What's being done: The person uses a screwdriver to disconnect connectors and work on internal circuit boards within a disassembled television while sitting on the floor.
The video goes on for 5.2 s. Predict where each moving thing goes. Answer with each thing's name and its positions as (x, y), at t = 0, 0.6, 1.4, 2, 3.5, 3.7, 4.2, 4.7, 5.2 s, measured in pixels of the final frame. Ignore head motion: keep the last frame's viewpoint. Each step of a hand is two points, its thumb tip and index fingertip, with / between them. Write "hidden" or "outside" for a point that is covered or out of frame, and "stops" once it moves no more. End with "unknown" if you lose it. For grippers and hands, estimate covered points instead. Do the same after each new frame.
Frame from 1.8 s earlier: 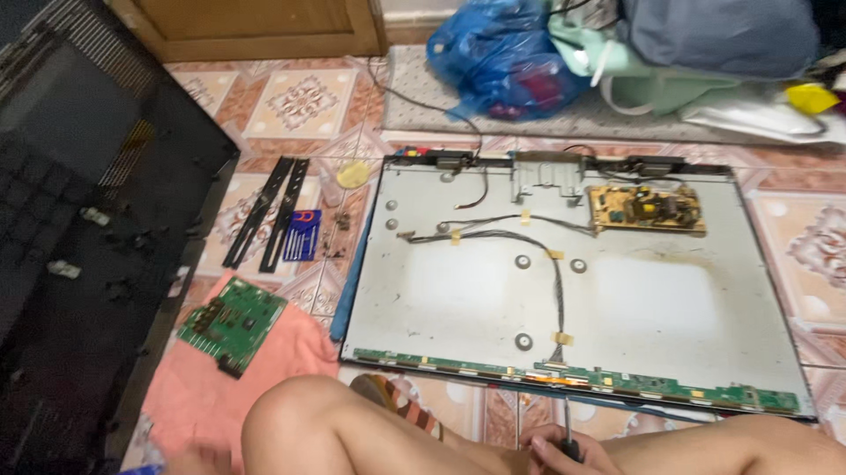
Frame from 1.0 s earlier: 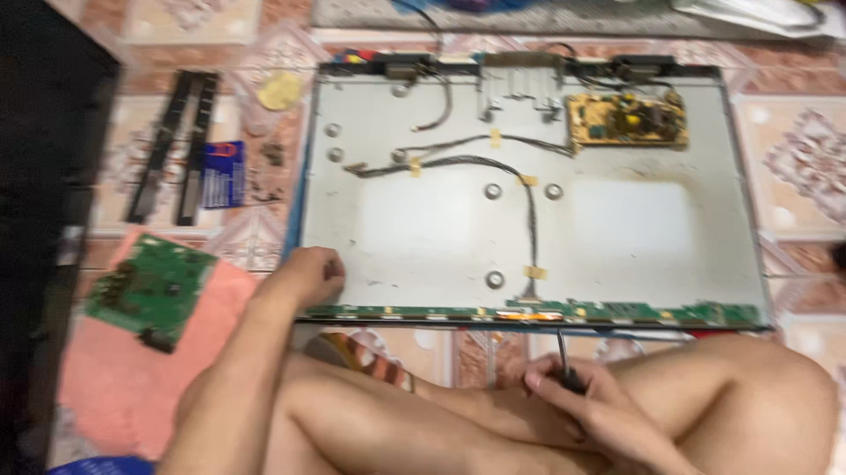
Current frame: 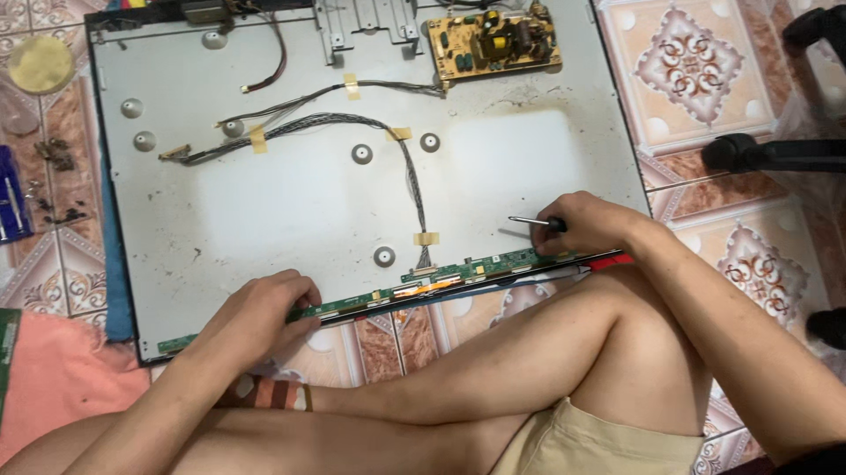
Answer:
black-handled screwdriver: (550, 224) (544, 227) (492, 268) (495, 255) (437, 302) (434, 303) (433, 307) (426, 300) (427, 304)
left hand: (313, 327)/(312, 308) (311, 319)/(311, 306) (394, 289)/(395, 291) (395, 289)/(393, 294) (320, 301)/(325, 291) (319, 297)/(323, 287) (326, 298)/(332, 286) (338, 306)/(343, 290) (355, 311)/(357, 289)
right hand: (537, 255)/(538, 247) (533, 251)/(537, 247) (492, 273)/(480, 265) (495, 265)/(492, 260) (463, 284)/(463, 284) (459, 286)/(460, 284) (447, 294)/(440, 288) (440, 293)/(432, 289) (440, 292)/(435, 288)

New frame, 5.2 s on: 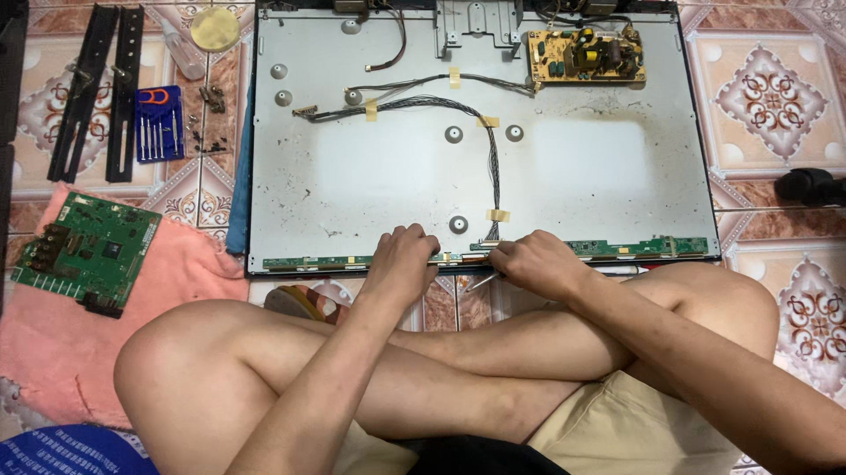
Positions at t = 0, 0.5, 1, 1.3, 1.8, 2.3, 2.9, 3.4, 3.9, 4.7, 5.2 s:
black-handled screwdriver: (493, 277) (485, 280) (484, 287) (484, 292) (485, 291) (510, 277) (521, 283) (514, 287) (522, 292) (565, 229) (558, 235)
orange flat ribbon cable: (476, 257) (476, 257) (476, 257) (476, 257) (476, 257) (476, 257) (476, 257) hidden hidden (496, 284) (491, 273)
left hand: (429, 271)/(433, 253) (439, 269)/(443, 253) (448, 264)/(450, 252) (453, 262)/(447, 257) (448, 263)/(447, 267) (450, 261)/(448, 260) (479, 275)/(481, 266) (501, 261)/(497, 261) (499, 272)/(494, 268) (481, 290)/(470, 290) (475, 289)/(478, 284)
right hand: (507, 268)/(503, 264) (496, 267)/(495, 264) (489, 269)/(492, 270) (485, 275)/(490, 274) (483, 272)/(492, 273) (510, 272)/(504, 262) (529, 264)/(524, 266) (523, 266)/(524, 269) (530, 279)/(531, 279) (555, 241)/(556, 239) (525, 273)/(510, 246)

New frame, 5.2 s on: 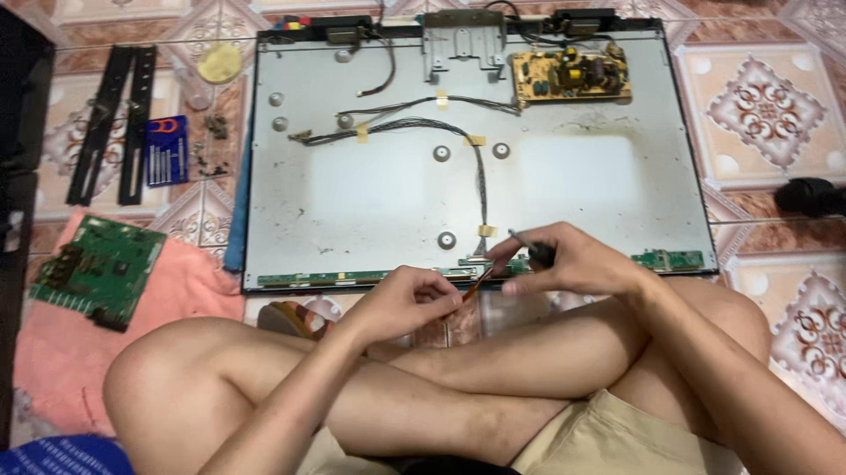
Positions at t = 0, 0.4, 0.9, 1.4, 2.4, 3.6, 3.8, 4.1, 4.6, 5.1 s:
black-handled screwdriver: (535, 249) (525, 260) (523, 290) (527, 267) (531, 234) (519, 245) (519, 243) (514, 246) (513, 240) (508, 242)
orange flat ribbon cable: (473, 288) (449, 290) (324, 310) (21, 357) (86, 338) stops
left hand: (458, 303)/(463, 299) (431, 289)/(436, 285) (342, 307)/(341, 290) (9, 356)/(40, 363) (289, 251)/(300, 241) (403, 281)/(398, 274) (403, 276)/(399, 272) (401, 272)/(399, 273) (425, 264)/(429, 262) (457, 264)/(463, 255)
right hand: (504, 288)/(490, 261) (486, 287)/(485, 273) (471, 308)/(467, 274) (463, 257)/(454, 254) (516, 251)/(517, 246) (508, 261)/(513, 257) (507, 262)/(512, 258) (501, 261)/(505, 257) (495, 256)/(499, 254) (495, 259)/(497, 256)

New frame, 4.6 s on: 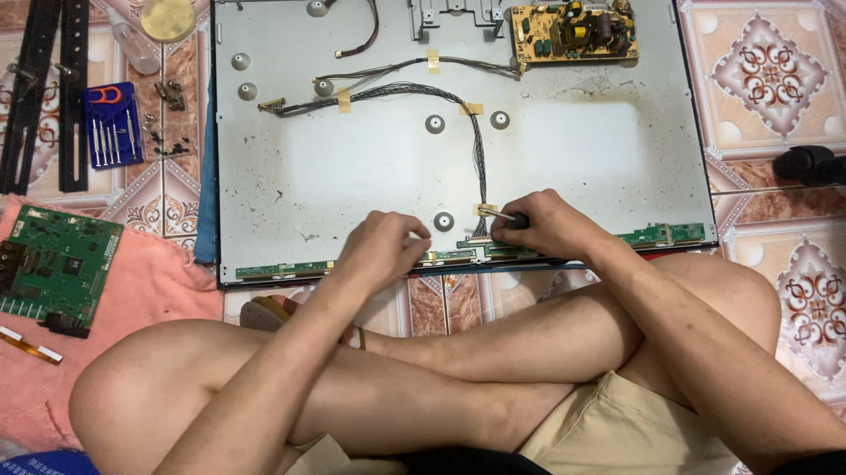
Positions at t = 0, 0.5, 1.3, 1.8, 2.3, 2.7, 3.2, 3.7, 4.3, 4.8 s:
black-handled screwdriver: (516, 219) (509, 220) (515, 225) (506, 251) (511, 253) (507, 253) stops
left hand: (422, 248)/(426, 245) (456, 246)/(462, 236) (454, 237)/(462, 239) (454, 238)/(450, 240) (454, 240)/(442, 243) (445, 239)/(442, 241) (448, 241)/(447, 240) (455, 240)/(453, 238) (452, 234)/(450, 232) (447, 239)/(451, 241)

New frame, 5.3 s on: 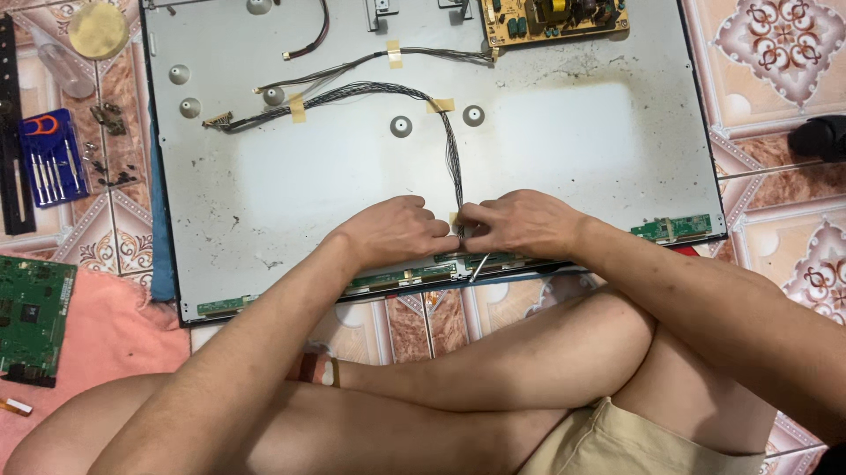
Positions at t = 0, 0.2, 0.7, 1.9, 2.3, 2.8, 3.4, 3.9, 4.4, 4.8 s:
black-handled screwdriver: (482, 260) (483, 259) (483, 256) (451, 222) (454, 217) (487, 260) (488, 264) (481, 257) (517, 201) (591, 169)
left hand: (432, 240)/(437, 244) (431, 239)/(437, 243) (432, 240)/(437, 242) (449, 244)/(431, 256) (443, 247)/(429, 258) (448, 246)/(442, 241) (448, 244)/(441, 243) (442, 233)/(441, 235) (452, 220)/(436, 223) (459, 231)/(445, 239)
right hand: (488, 230)/(476, 246) (486, 229)/(469, 245) (489, 231)/(471, 243) (459, 234)/(461, 230) (458, 225)/(455, 227) (483, 238)/(474, 244) (475, 238)/(476, 243) (465, 232)/(474, 235) (513, 201)/(506, 196) (561, 176)/(554, 183)

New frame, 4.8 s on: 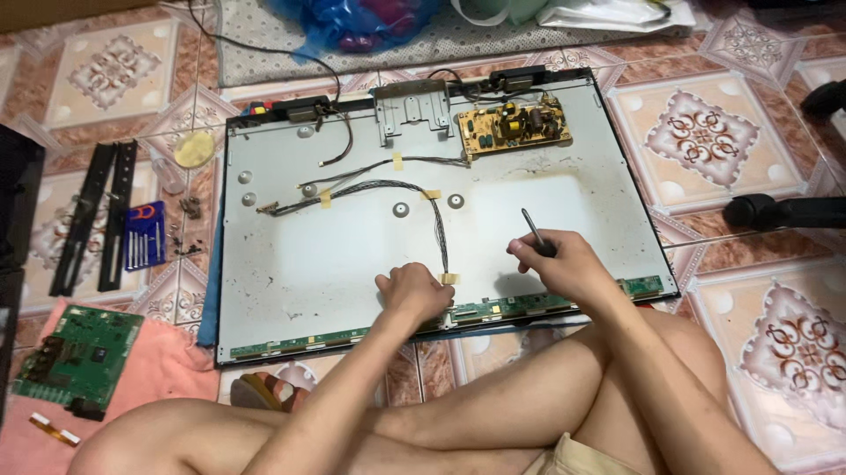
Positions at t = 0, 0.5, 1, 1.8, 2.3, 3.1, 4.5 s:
black-handled screwdriver: (541, 241) (528, 254) (528, 250) (529, 248) (526, 246) (513, 156) hidden
left hand: (448, 295)/(437, 303) (433, 286)/(424, 290) (448, 260)/(438, 273) (448, 261)/(446, 266) (401, 270)/(371, 299) (392, 247)/(390, 254) (390, 252)/(393, 259)
right hand: (518, 247)/(515, 253) (512, 266)/(511, 268) (511, 260)/(510, 264) (511, 256)/(511, 259) (511, 251)/(515, 243) (508, 153)/(510, 154) (471, 141)/(467, 143)

